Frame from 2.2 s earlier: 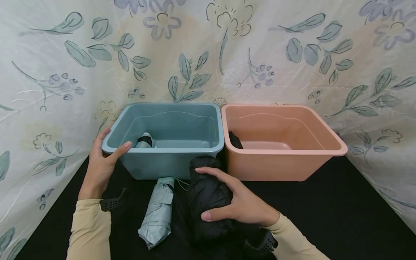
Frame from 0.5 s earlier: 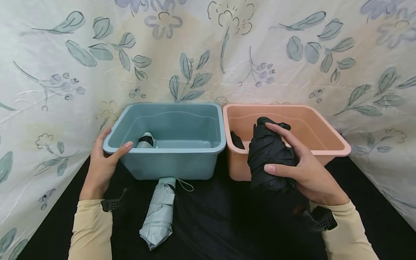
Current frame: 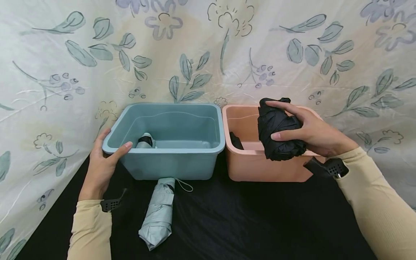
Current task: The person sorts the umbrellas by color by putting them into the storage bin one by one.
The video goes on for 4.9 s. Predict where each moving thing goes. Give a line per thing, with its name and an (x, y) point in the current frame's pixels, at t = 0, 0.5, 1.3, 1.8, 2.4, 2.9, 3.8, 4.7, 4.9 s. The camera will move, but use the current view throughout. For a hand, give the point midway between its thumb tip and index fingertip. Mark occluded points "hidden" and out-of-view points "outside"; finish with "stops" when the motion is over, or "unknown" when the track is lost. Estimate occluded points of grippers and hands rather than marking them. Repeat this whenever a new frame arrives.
black folded umbrella: (281, 130) (269, 125) (255, 135) (251, 139) (249, 141) stops
right hand: (272, 120) (259, 117) (245, 133) (244, 137) (246, 141) (246, 136) (247, 125) (231, 157) (220, 172)

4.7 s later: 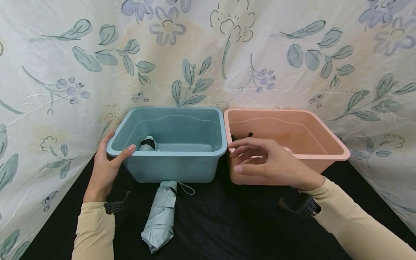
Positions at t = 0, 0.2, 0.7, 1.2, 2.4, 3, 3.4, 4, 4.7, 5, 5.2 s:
light blue folded umbrella: (161, 216) (161, 216) (161, 216) (161, 216) (157, 217) (155, 218) (155, 219) (162, 215) (169, 212) (174, 201) (180, 192)
right hand: (233, 159) (222, 174) (184, 198) (157, 202) (148, 214) (145, 217) (142, 220) (148, 215) (155, 214) (161, 198) (166, 186)

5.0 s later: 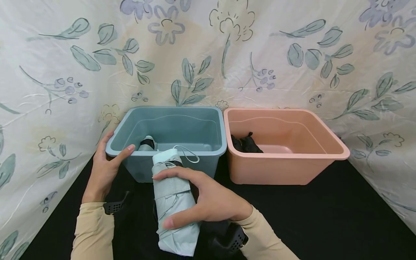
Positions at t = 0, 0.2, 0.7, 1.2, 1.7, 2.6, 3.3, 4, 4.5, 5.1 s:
light blue folded umbrella: (175, 202) (180, 193) (185, 163) (177, 128) (163, 126) (153, 140) (150, 145) (161, 146) stops
right hand: (162, 200) (167, 188) (175, 154) (166, 119) (153, 113) (146, 134) (147, 143) (149, 131) (155, 125) (189, 123)

